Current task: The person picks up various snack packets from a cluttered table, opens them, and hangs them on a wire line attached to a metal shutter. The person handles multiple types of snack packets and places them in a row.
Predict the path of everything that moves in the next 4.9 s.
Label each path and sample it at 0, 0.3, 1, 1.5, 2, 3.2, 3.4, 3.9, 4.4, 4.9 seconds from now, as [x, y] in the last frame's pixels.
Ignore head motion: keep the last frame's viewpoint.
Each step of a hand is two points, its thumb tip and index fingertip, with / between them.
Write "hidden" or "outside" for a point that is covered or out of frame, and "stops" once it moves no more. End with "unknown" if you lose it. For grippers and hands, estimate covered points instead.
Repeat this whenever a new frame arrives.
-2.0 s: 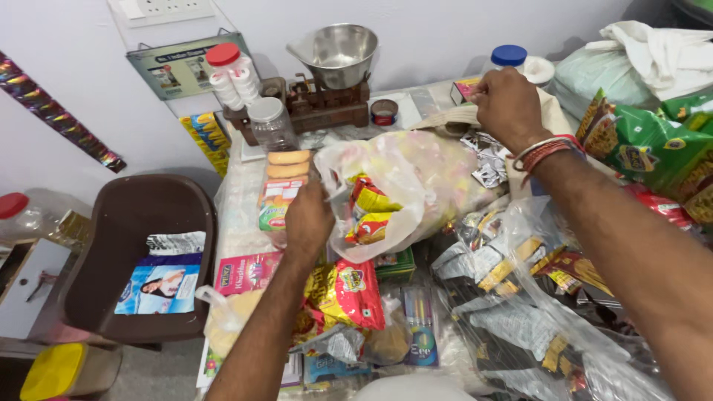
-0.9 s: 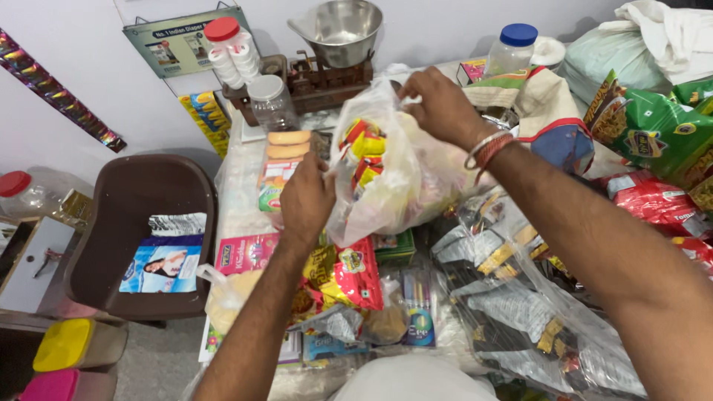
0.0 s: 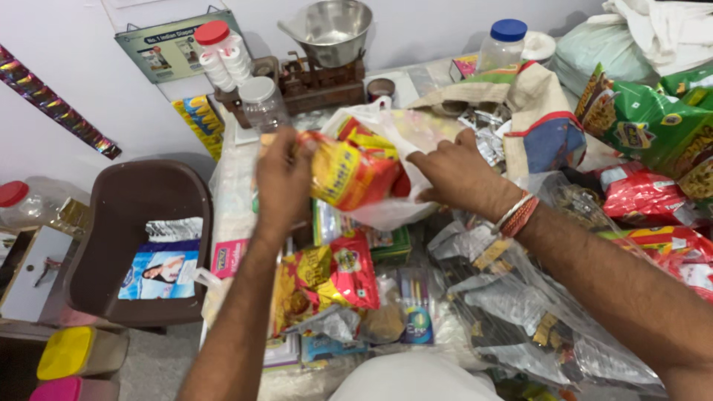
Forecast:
white translucent plastic bag: [390, 178] [372, 191] [372, 183] stops
red and yellow Pitaara snack packet strip: [348, 173] [301, 103] [227, 71] [332, 78] [252, 51] [303, 154] [301, 166] [275, 176] [284, 189] [289, 193]
second red and yellow Pitaara snack packet strip: [373, 143] [393, 160] [379, 158] [367, 149] [321, 141] hidden hidden hidden hidden hidden
left hand: [311, 145]/[305, 140] [225, 37]/[211, 45] outside [279, 112]/[289, 108] [316, 128]/[287, 103] [266, 158]/[284, 146] [285, 166]/[294, 160] [348, 164]/[336, 151] [343, 164]/[333, 166] [344, 150]/[342, 156]
right hand: [422, 201]/[412, 162] [383, 171]/[379, 117] [377, 109]/[377, 114] outside outside [357, 136]/[354, 147] [360, 153]/[363, 164] [353, 157]/[353, 159] [351, 164]/[361, 163] [351, 151]/[352, 154]

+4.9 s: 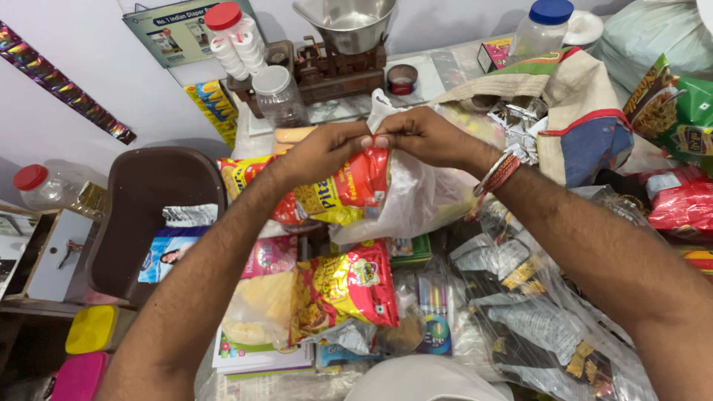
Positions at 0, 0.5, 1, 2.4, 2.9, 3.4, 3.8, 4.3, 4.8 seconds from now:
red and yellow Pitaara snack packet strip: [310, 187] [315, 187] [319, 181] [325, 172] [327, 172] [321, 175] [319, 181] stops
left hand: [371, 143]/[368, 149] [373, 134]/[363, 145] [377, 140]/[368, 154] [389, 153]/[377, 150] [378, 168]/[376, 157] [381, 168]/[378, 155] [373, 179]/[368, 160] [368, 170]/[371, 145] [368, 165]/[371, 148]
right hand: [379, 145]/[379, 147] [382, 134]/[380, 141] [381, 141]/[384, 148] [395, 151]/[396, 151] [389, 158]/[390, 151] [392, 163]/[392, 159] [388, 166]/[386, 154] [382, 173]/[381, 159] [384, 169]/[385, 163]

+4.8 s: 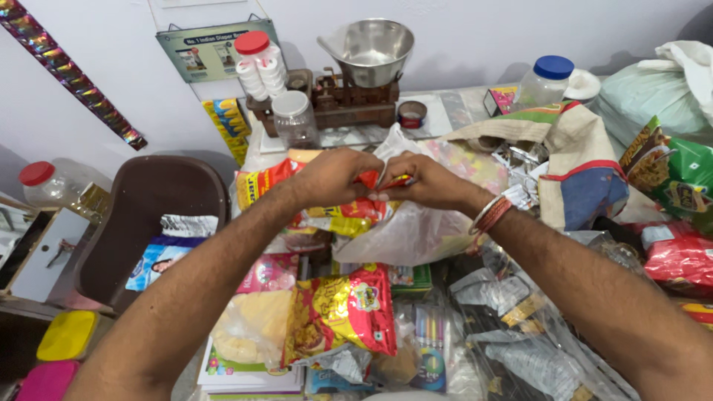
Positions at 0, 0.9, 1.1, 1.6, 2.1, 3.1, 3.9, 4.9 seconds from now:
red and yellow Pitaara snack packet strip: [321, 206] [321, 205] [319, 204] [312, 201] [305, 194] [326, 178] [316, 111] outside
second red and yellow Pitaara snack packet strip: [399, 184] [391, 188] [393, 188] [398, 187] [402, 180] hidden [384, 180] [384, 180]
left hand: [370, 195]/[374, 180] [365, 206]/[362, 188] [365, 201]/[367, 185] [362, 194]/[354, 179] [341, 178]/[332, 166] [255, 159]/[247, 165] [290, 70]/[265, 47] outside
right hand: [385, 201]/[386, 195] [388, 204]/[380, 195] [386, 201]/[383, 193] [394, 196]/[392, 187] [415, 200]/[409, 195] [385, 171]/[380, 164] [435, 96]/[430, 86] outside

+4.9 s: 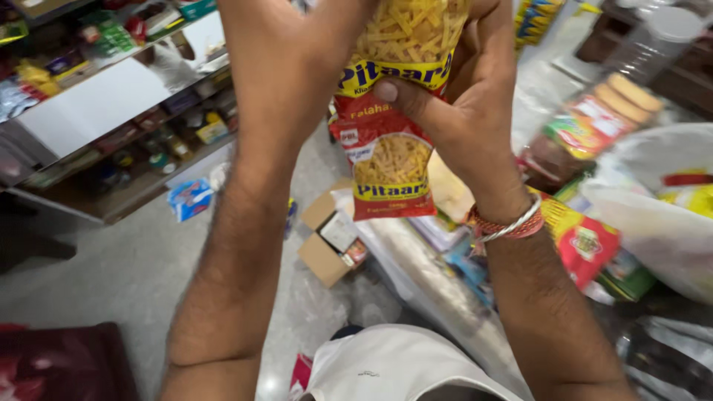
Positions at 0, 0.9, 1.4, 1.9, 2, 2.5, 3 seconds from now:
red and yellow Pitaara snack packet strip: [396, 100] [87, 86] outside outside outside outside outside
left hand: outside [78, 73]/[31, 44] outside outside outside outside outside
right hand: [380, 87]/[440, 4] [106, 71]/[115, 59] [1, 71]/[12, 64] outside outside outside outside

